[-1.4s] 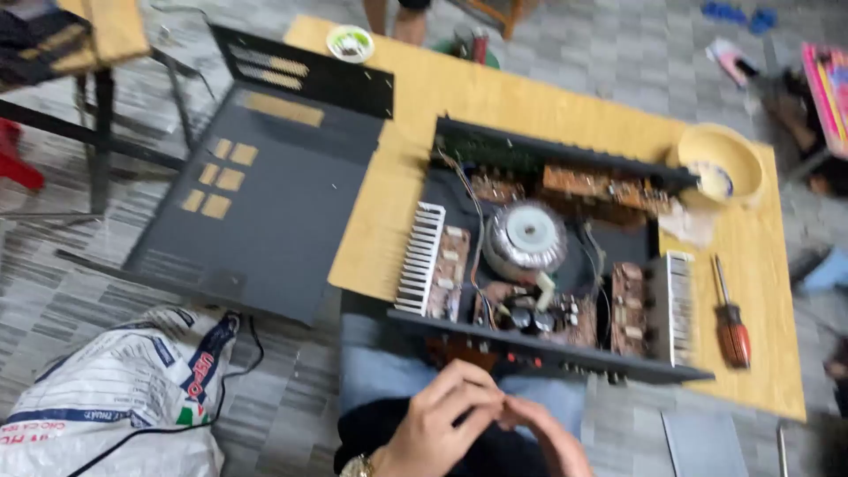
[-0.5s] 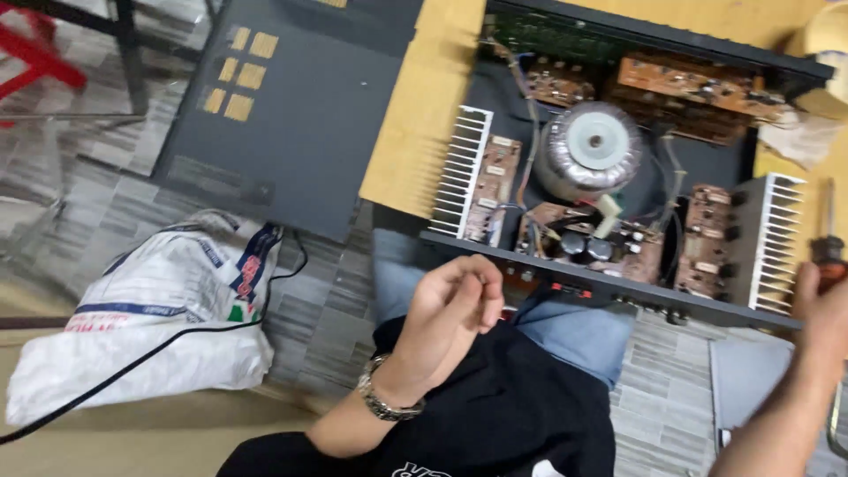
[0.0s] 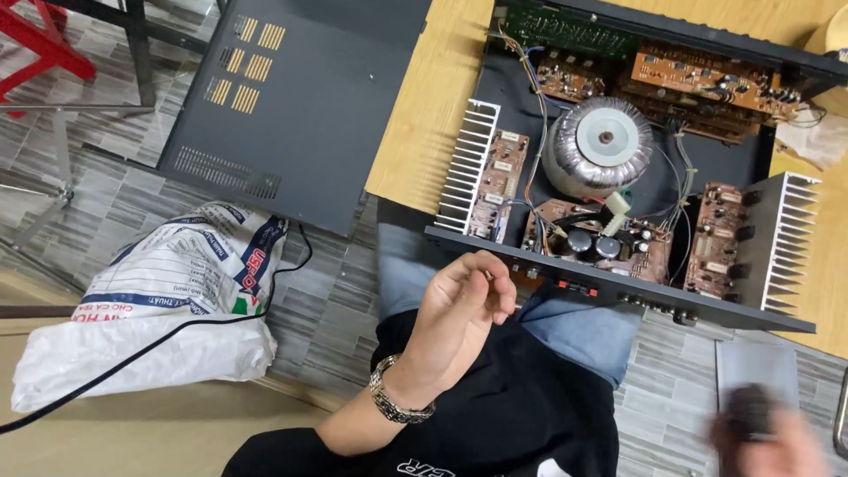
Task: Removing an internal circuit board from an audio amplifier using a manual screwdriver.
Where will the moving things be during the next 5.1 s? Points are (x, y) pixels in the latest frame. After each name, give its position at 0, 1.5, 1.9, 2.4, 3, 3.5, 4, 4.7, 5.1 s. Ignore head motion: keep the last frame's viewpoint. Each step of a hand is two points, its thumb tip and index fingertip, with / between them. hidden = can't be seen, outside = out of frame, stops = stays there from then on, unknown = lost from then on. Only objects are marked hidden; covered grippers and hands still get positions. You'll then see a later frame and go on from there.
orange and black screwdriver: hidden (569, 362) (541, 372) (537, 371) (537, 374) (537, 373) (535, 375) stops
left hand: (482, 280)/(502, 276) (527, 325)/(527, 318) (482, 293)/(488, 294) (473, 287)/(480, 286) (480, 284)/(486, 286) (476, 286)/(486, 286) (477, 290)/(487, 291) stops

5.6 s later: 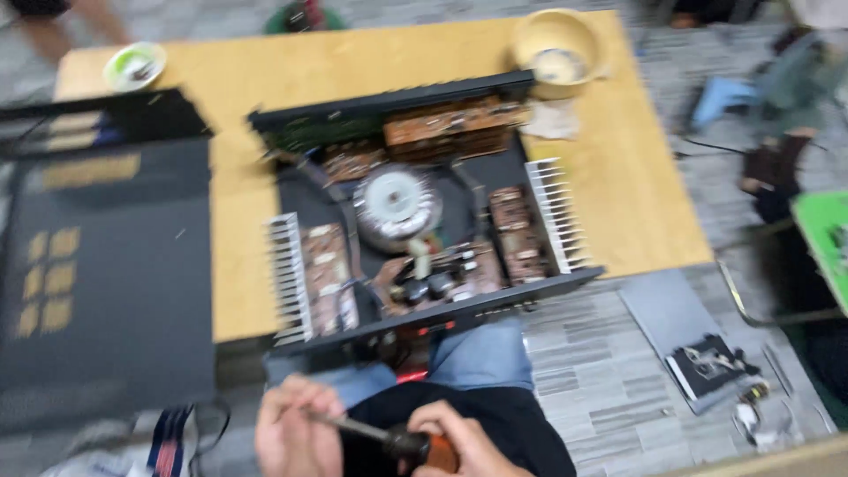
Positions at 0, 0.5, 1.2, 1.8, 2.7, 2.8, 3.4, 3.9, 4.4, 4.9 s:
orange and black screwdriver: (401, 444) (401, 443) (407, 444) (505, 360) (448, 434) (453, 431) (483, 406) (485, 404) (487, 402) (487, 396)
left hand: (293, 408)/(299, 405) (291, 414)/(302, 406) (303, 413)/(311, 400) (292, 385)/(263, 365) (264, 436)/(261, 431) (232, 378)/(233, 375) (175, 211)/(183, 210) (318, 108)/(327, 95) (335, 105)/(336, 100) (239, 110)/(240, 107)
right hand: (414, 473)/(417, 429) (417, 464)/(416, 428) (418, 471)/(420, 433) (513, 393)/(507, 347) (466, 455)/(449, 422) (468, 453)/(451, 419) (498, 428)/(483, 393) (498, 426)/(484, 392) (502, 422)/(487, 392) (502, 418)/(486, 388)

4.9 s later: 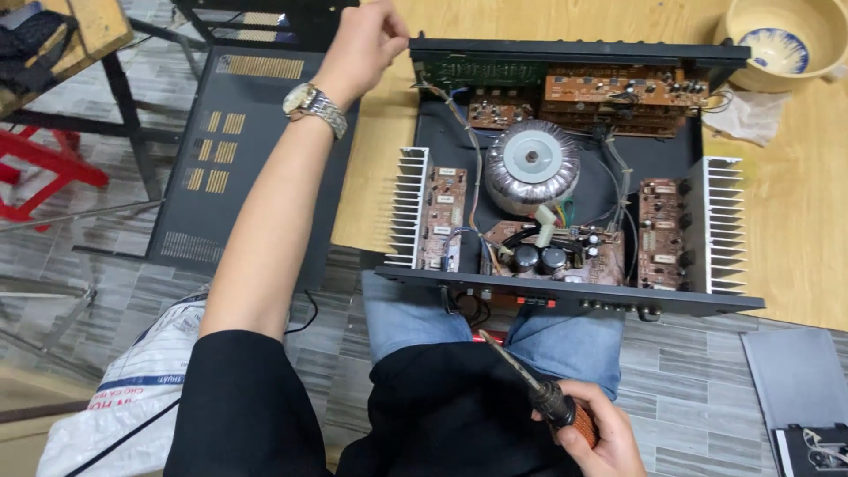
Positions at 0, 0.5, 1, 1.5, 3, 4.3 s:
orange and black screwdriver: (550, 400) (552, 405) (632, 382) (804, 301) (592, 195) (520, 170)
open audio amplifier chassis: (563, 179) (563, 179) (563, 179) (546, 194) (536, 179) (536, 179)
left hand: (402, 40)/(403, 38) (321, 107)/(326, 104) (374, 173)/(355, 144) (375, 297)/(370, 280) (446, 183)/(446, 158) (512, 241)/(506, 154)
right hand: (560, 428)/(551, 392) (563, 434)/(558, 395) (643, 415)/(638, 374) (792, 324)/(795, 306) (594, 235)/(625, 190) (498, 215)/(518, 173)

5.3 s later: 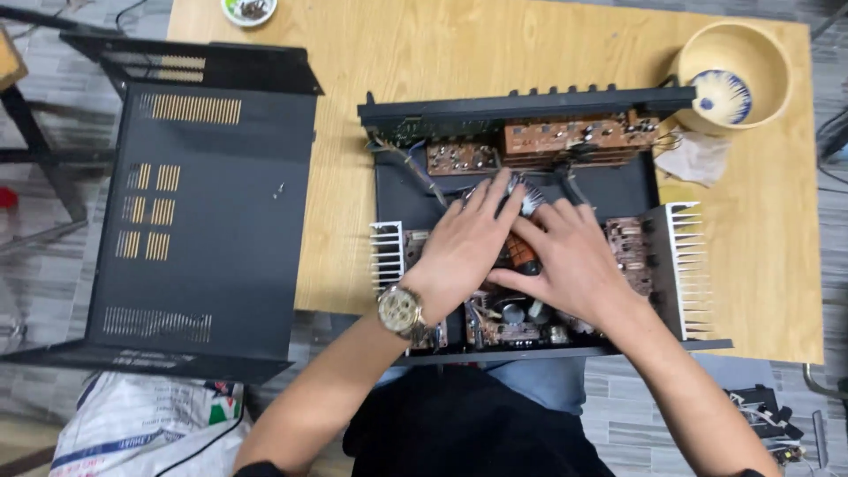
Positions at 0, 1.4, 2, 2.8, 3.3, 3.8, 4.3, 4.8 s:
orange and black screwdriver: (517, 249) (502, 240) (510, 225) (506, 223) (507, 222) (508, 225) (501, 198) (504, 196)
left hand: (493, 233)/(522, 186) (479, 216)/(510, 181) (479, 213)/(512, 163) (482, 208)/(509, 163) (482, 211)/(511, 166) (476, 209)/(510, 165) (502, 248)/(526, 233) (518, 232)/(518, 231)
right hand: (492, 280)/(509, 225) (493, 272)/(497, 219) (503, 262)/(505, 212) (499, 258)/(501, 209) (498, 259)/(500, 211) (501, 259)/(500, 209) (518, 259)/(520, 197) (504, 258)/(502, 201)

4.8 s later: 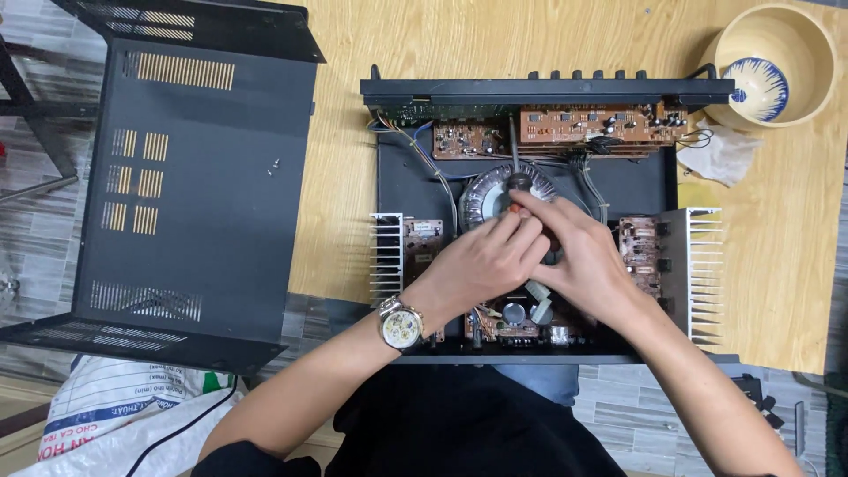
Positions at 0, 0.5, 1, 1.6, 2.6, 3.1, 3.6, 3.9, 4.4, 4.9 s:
left hand: (531, 233)/(530, 230) (538, 245)/(530, 238) (540, 256)/(545, 242) (544, 242)/(542, 232) (556, 279)/(553, 264) (541, 270)/(534, 263) (543, 277)/(539, 265) (553, 269)/(543, 259) (550, 270)/(545, 262) (548, 274)/(546, 268)
right hand: (512, 256)/(515, 194) (519, 256)/(519, 191) (520, 259)/(517, 191) (535, 244)/(510, 192) (542, 228)/(511, 203) (538, 242)/(517, 195) (542, 240)/(510, 202) (543, 238)/(508, 200) (548, 236)/(510, 199) (540, 236)/(511, 203)

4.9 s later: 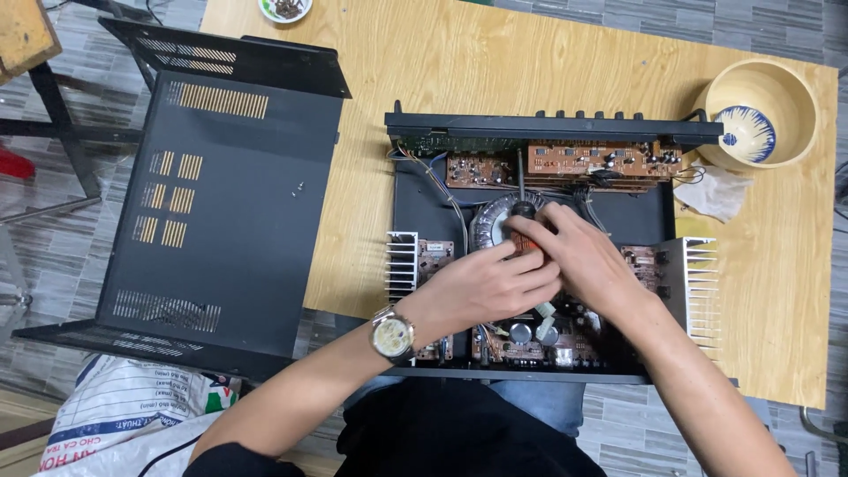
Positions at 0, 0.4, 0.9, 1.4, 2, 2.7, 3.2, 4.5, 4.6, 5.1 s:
orange and black screwdriver: (523, 213) (522, 211) (526, 219) (582, 263) (623, 291) (621, 292) (622, 294) (628, 285) (628, 288) (621, 287)
left hand: (546, 277)/(545, 273) (541, 259)/(543, 255) (493, 187)/(494, 187) (508, 156)/(505, 157) (517, 143)/(509, 148) (519, 143)/(514, 148) (512, 144)/(514, 157) (274, 176)/(277, 182) (275, 172)/(277, 180) (358, 141)/(359, 132)
right hand: (542, 254)/(514, 222) (546, 256)/(522, 225) (553, 258)/(516, 225) (602, 310)/(571, 268) (617, 335)/(614, 296) (619, 334)/(615, 297) (619, 337)/(615, 298) (612, 329)/(625, 295) (612, 330)/(625, 296) (605, 325)/(619, 293)

